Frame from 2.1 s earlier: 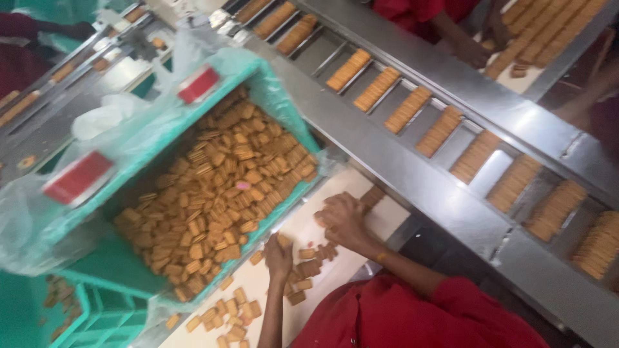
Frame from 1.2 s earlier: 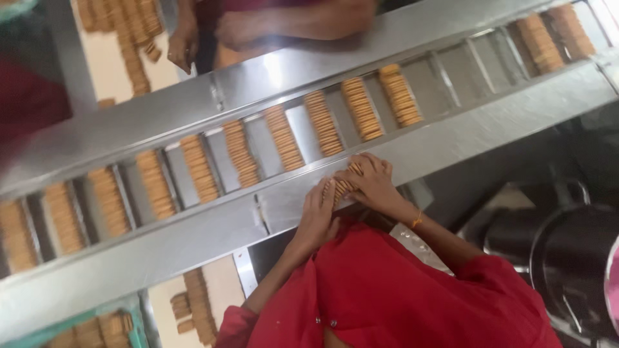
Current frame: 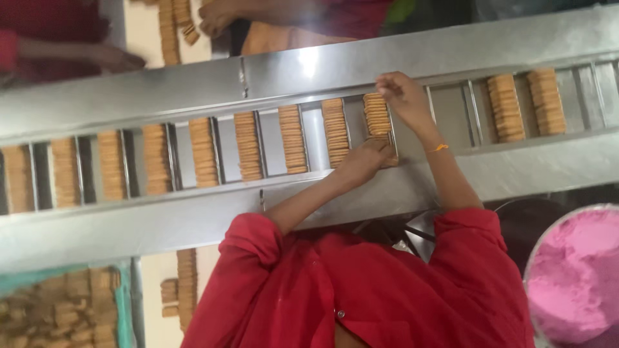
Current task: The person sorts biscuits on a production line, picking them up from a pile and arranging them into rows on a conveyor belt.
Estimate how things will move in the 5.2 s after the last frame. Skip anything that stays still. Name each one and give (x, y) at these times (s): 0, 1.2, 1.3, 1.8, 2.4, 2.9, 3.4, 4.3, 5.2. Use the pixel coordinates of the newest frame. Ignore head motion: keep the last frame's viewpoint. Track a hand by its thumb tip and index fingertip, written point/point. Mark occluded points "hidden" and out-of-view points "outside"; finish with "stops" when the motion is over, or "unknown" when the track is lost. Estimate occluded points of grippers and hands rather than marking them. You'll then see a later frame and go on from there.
stack of biscuits: (380, 126) (315, 151) (310, 150) (281, 147) hidden hidden hidden hidden hidden
stack of biscuits: hidden outside outside outside outside outside outside (315, 245) (336, 175)
left hand: (387, 161)/(390, 154) (308, 120)/(297, 112) (299, 121)/(293, 120) (262, 141)/(260, 138) outside outside outside (321, 262)/(300, 248) (313, 267)/(309, 264)
right hand: (381, 88)/(379, 80) (308, 116)/(303, 109) (306, 117)/(300, 112) (293, 110)/(283, 108) outside/(287, 347) outside outside (325, 242)/(310, 224) (349, 186)/(339, 181)

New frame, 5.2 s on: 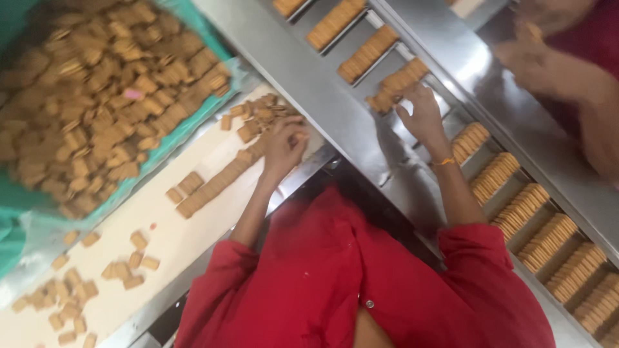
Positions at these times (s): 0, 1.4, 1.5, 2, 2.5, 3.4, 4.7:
stack of biscuits: (208, 191) (183, 221) (234, 200) (457, 268) (518, 272) hidden hidden
left hand: (307, 138)/(306, 134) (189, 226)/(169, 211) (240, 211)/(228, 189) (430, 261)/(458, 260) (513, 259)/(530, 263) (428, 218)/(438, 217) (132, 306)/(117, 303)
right hand: (397, 108)/(394, 95) (200, 213)/(186, 203) (248, 199)/(239, 186) (442, 275)/(465, 256) (509, 277)/(535, 287) (526, 293)/(529, 284) (206, 317)/(202, 313)

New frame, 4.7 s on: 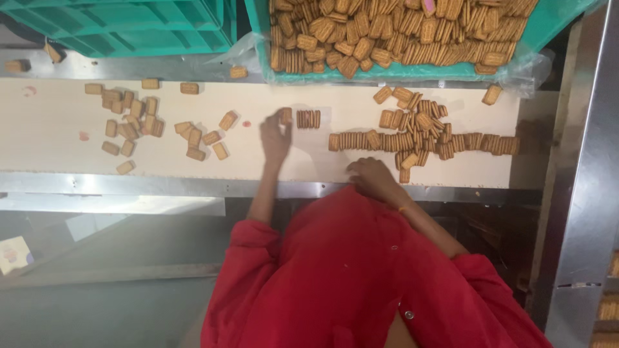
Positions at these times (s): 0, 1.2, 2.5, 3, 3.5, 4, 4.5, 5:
stack of biscuits: (356, 141) (303, 151) outside outside outside outside hidden hidden
left hand: (290, 121)/(280, 109) (299, 160)/(292, 149) outside outside outside (491, 79)/(496, 66) (337, 127)/(334, 109) (335, 138)/(333, 120)
right hand: (354, 181)/(351, 174) (326, 143)/(321, 131) outside outside outside outside (431, 142)/(434, 122) (526, 88)/(529, 84)

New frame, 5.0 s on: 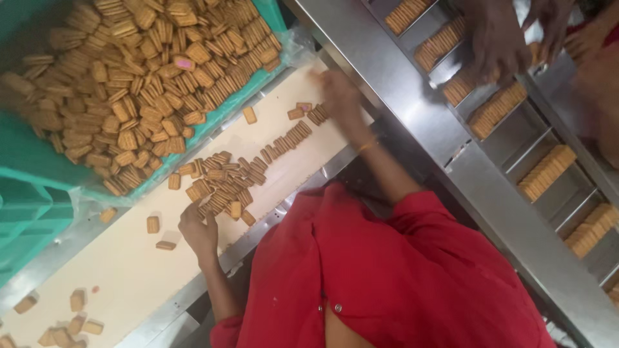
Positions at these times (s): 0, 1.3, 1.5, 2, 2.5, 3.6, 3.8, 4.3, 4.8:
stack of biscuits: (224, 193) (228, 188) (225, 188) (223, 187) (224, 191) (490, 65) (481, 61) (512, 39) hidden
stack of biscuits: (287, 141) (287, 141) (287, 141) (287, 141) (287, 141) (287, 141) (287, 141) (287, 141) (257, 173)
left hand: (210, 212)/(198, 200) (232, 201)/(214, 185) (231, 200)/(211, 188) (231, 200)/(211, 188) (231, 200)/(208, 191) (443, 88)/(455, 57) (435, 88)/(442, 48) (470, 97)/(467, 57) (274, 188)/(260, 173)
right hand: (325, 81)/(324, 76) (268, 178)/(255, 167) (266, 174)/(258, 168) (261, 184)/(247, 169) (258, 208)/(245, 185) (445, 76)/(453, 54) (434, 91)/(443, 58) (513, 19)/(511, 16) (391, 128)/(386, 118)

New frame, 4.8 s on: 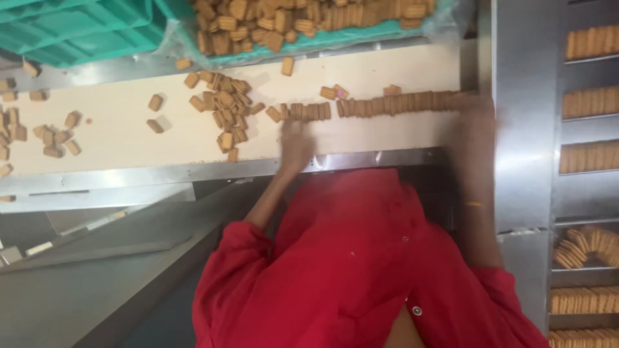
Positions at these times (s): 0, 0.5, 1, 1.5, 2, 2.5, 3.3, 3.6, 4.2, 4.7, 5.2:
stack of biscuits: (308, 112) (275, 130) (246, 135) (247, 130) (453, 167) (535, 274) (606, 296) (614, 301) hidden hidden hidden
stack of biscuits: (366, 107) (366, 107) (366, 107) (366, 107) (366, 107) (366, 107) (366, 107) (366, 107) (269, 147) (255, 170) (457, 81)
left hand: (312, 138)/(305, 116) (265, 140)/(240, 116) (251, 155)/(224, 124) (255, 144)/(243, 127) (421, 168)/(441, 146) (473, 249)/(498, 254) (516, 249)/(533, 245) (420, 197)/(444, 191) (257, 161)/(248, 144) (256, 178)/(250, 162) (446, 95)/(466, 69)
right hand: (464, 126)/(464, 114) (316, 135)/(304, 112) (269, 143)/(259, 122) (264, 136)/(259, 120) (434, 174)/(451, 163) (495, 259)/(527, 248) (578, 281)/(594, 283) (591, 274)/outside (293, 147)/(284, 135) (265, 165)/(260, 160) (464, 100)/(465, 70)

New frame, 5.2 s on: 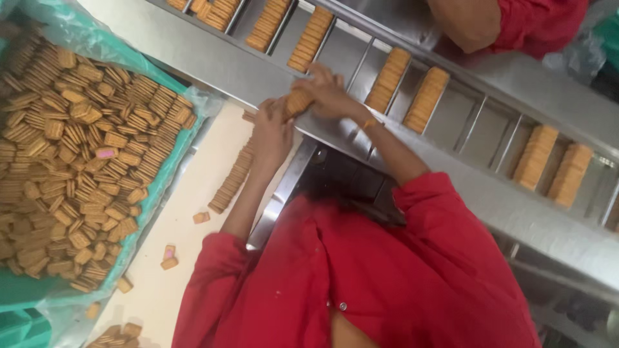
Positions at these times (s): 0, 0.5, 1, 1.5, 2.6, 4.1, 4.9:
stack of biscuits: (298, 101) (335, 49) hidden hidden hidden hidden hidden
stack of biscuits: (228, 189) (228, 189) (221, 256) (218, 258) hidden hidden hidden
pile of loose biscuits: (118, 337) (118, 337) (118, 337) (118, 337) (118, 337) (235, 341) (262, 280)
stack of biscuits: hidden hidden (260, 198) (260, 198) (260, 198) (260, 198) (295, 249)
left hand: (291, 123)/(282, 98) (330, 113)/(322, 92) (235, 264)/(203, 258) (232, 256)/(212, 250) (303, 147)/(283, 136) (246, 347)/outside (310, 268)/(294, 260)
right hand: (317, 107)/(296, 90) (340, 60)/(320, 49) (245, 222)/(232, 219) (235, 229)/(225, 227) (289, 135)/(275, 124) (222, 344)/(212, 334) (318, 220)/(303, 218)

